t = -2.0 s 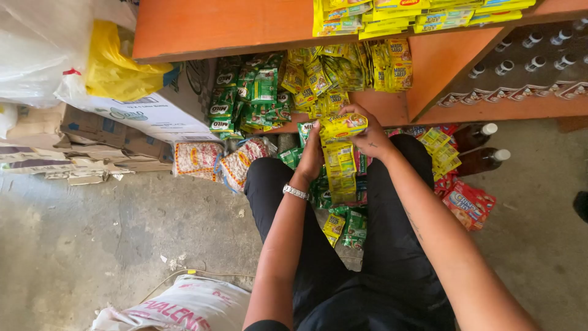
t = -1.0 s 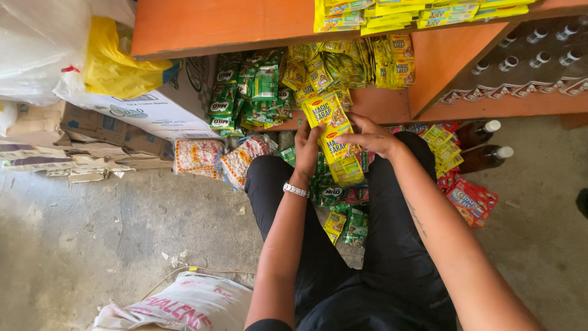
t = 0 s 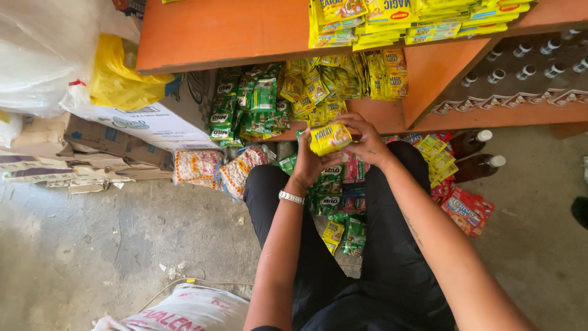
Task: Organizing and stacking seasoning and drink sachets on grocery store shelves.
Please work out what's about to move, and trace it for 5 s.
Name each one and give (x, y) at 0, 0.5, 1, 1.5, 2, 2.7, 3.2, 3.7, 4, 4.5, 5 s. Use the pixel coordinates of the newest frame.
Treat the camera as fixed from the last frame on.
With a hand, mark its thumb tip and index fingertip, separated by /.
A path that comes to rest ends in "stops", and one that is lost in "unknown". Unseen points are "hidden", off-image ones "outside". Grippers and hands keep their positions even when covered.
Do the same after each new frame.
yellow Magic Sarap sachet bundle: (330, 138) (327, 143) (333, 136) (331, 130) (321, 116) (323, 126) (328, 133) (333, 133) (330, 131) (361, 112) (344, 132)
left hand: (306, 129)/(332, 133) (325, 143)/(285, 112) (331, 136)/(299, 116) (320, 114)/(319, 107) (312, 106)/(314, 103) (313, 119)/(315, 132) (323, 125)/(312, 128) (317, 122)/(314, 128) (316, 120)/(309, 114) (332, 156)/(333, 150) (331, 140)/(324, 122)
right hand: (336, 145)/(333, 122) (349, 124)/(336, 120) (339, 130)/(334, 121) (341, 132)/(338, 109) (335, 134)/(332, 131) (330, 136)/(331, 135) (337, 129)/(345, 123) (336, 133)/(343, 107) (330, 135)/(327, 131) (370, 102)/(371, 95) (350, 116)/(349, 113)

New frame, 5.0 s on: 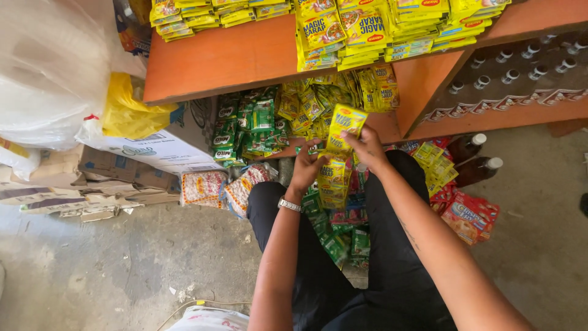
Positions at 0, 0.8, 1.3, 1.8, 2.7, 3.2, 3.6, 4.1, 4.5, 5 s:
yellow Magic Sarap sachet bundle: (339, 149) (330, 155) (349, 138) (334, 145) (328, 144) (349, 132) (361, 131) (348, 140) (331, 146) (341, 145)
left hand: (327, 157)/(320, 141) (321, 153)/(304, 136) (333, 167)/(334, 165) (325, 152)/(322, 148) (321, 146)/(317, 148) (342, 171)/(337, 159) (330, 175)/(325, 168) (325, 159)/(327, 152) (325, 155)/(318, 147) (331, 159)/(314, 149)
right hand: (343, 134)/(342, 131) (333, 149)/(332, 143) (357, 126)/(359, 116) (346, 138)/(339, 134) (332, 153)/(330, 139) (352, 129)/(351, 120) (377, 114)/(378, 108) (358, 124)/(360, 113) (334, 142)/(336, 126) (346, 139)/(350, 124)

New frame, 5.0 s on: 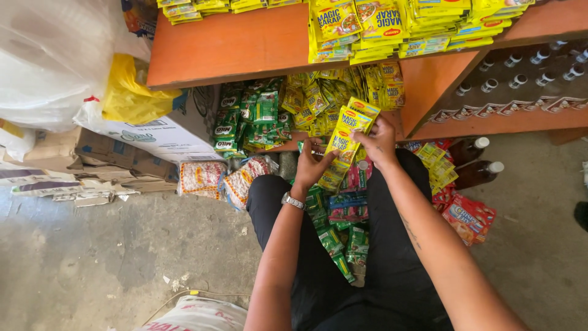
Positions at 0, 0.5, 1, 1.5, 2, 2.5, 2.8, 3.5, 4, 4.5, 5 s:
yellow Magic Sarap sachet bundle: (347, 140) (359, 131) (337, 146) (333, 145) (353, 130) (366, 131) (361, 129) (341, 139) (337, 145) (337, 142) (354, 129)
left hand: (337, 153)/(320, 143) (338, 156)/(333, 158) (331, 147)/(332, 145) (327, 142)/(323, 144) (341, 157)/(335, 152) (341, 173)/(339, 168) (337, 162)/(331, 141) (330, 158)/(316, 127) (322, 150)/(300, 128) (323, 148)/(306, 132) (328, 158)/(318, 139)
right hand: (352, 134)/(358, 119) (367, 125)/(378, 101) (345, 140)/(339, 128) (337, 147)/(336, 131) (360, 121)/(362, 112) (388, 110)/(394, 100) (373, 116)/(379, 102) (343, 138)/(345, 118) (341, 147)/(344, 125) (339, 153)/(340, 124) (355, 134)/(364, 110)

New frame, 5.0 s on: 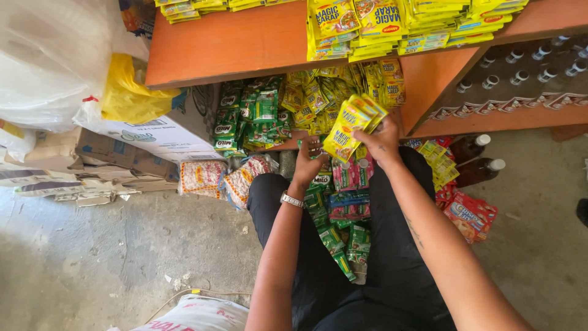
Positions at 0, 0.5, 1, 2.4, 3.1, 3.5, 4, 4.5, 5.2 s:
yellow Magic Sarap sachet bundle: (353, 127) (359, 124) (339, 136) (335, 147) (306, 111) (278, 28) (280, 19) (290, 12) (292, 34)
left hand: (327, 157)/(317, 138) (329, 154)/(324, 147) (321, 142)/(318, 139) (323, 138)/(323, 133) (298, 112)/(286, 94) (269, 17)/(276, 29) (270, 7)/outside outside (251, 23)/(266, 6)
right hand: (354, 132)/(363, 108) (361, 126)/(372, 106) (346, 140)/(347, 118) (333, 138)/(341, 118) (354, 125)/(338, 124) (350, 123)/(338, 120) (343, 125)/(341, 115) (305, 53)/(278, 47) (303, 77)/(287, 67)

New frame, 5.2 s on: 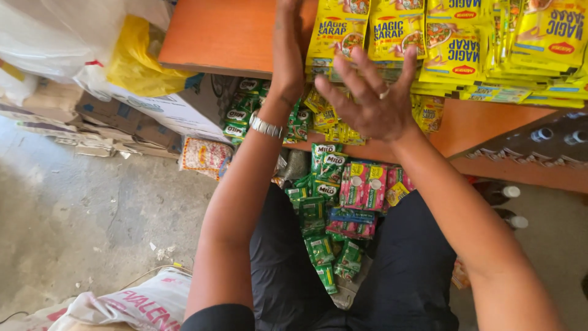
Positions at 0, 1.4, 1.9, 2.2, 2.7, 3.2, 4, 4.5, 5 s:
yellow Magic Sarap sachet bundle: hidden (323, 102) (329, 131) (349, 156) (350, 153) (340, 173) (354, 162) (361, 160) (359, 163)
left hand: (293, 7)/outside (247, 104)/(251, 98) (309, 115)/(312, 115) (341, 159)/(346, 144) (344, 166)/(348, 169) (338, 154)/(345, 152) (351, 170)/(349, 156) (357, 163)/(346, 145) (353, 160)/(356, 156)
right hand: (338, 92)/(323, 78) (320, 110)/(324, 101) (349, 153)/(344, 147) (354, 160)/(351, 151) (360, 162)/(358, 159) (349, 172)/(356, 154) (355, 171)/(355, 156) (366, 162)/(366, 158) (358, 168)/(354, 159)

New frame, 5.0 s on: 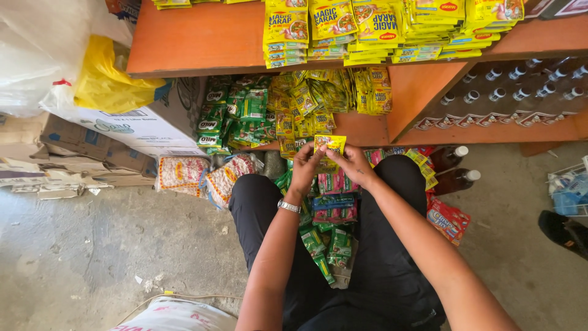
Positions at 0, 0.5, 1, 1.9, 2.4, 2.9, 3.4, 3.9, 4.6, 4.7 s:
yellow Magic Sarap sachet bundle: (329, 149) (353, 144) (335, 156) (328, 159) (325, 165) (306, 154) (324, 156) (332, 150) (327, 151) (326, 152)
long yellow seasoning sachet strip: (286, 133) (300, 129) (287, 116) (287, 116) (287, 116) (287, 116) (288, 127) (292, 140) stops
left hand: (323, 147)/(325, 144) (307, 148)/(307, 152) (317, 148)/(323, 139) (319, 147)/(322, 141) (299, 140)/(318, 140) (296, 149)/(300, 138) (300, 146)/(296, 147) (330, 154)/(316, 135) (327, 152)/(325, 148) (324, 151)/(324, 147)
right hand: (329, 153)/(324, 147) (360, 130)/(355, 127) (339, 138)/(334, 140) (324, 153)/(331, 136) (324, 162)/(321, 146) (320, 176)/(313, 164) (326, 166)/(324, 153) (332, 149)/(331, 135) (339, 139)/(341, 132) (340, 136)/(340, 129)

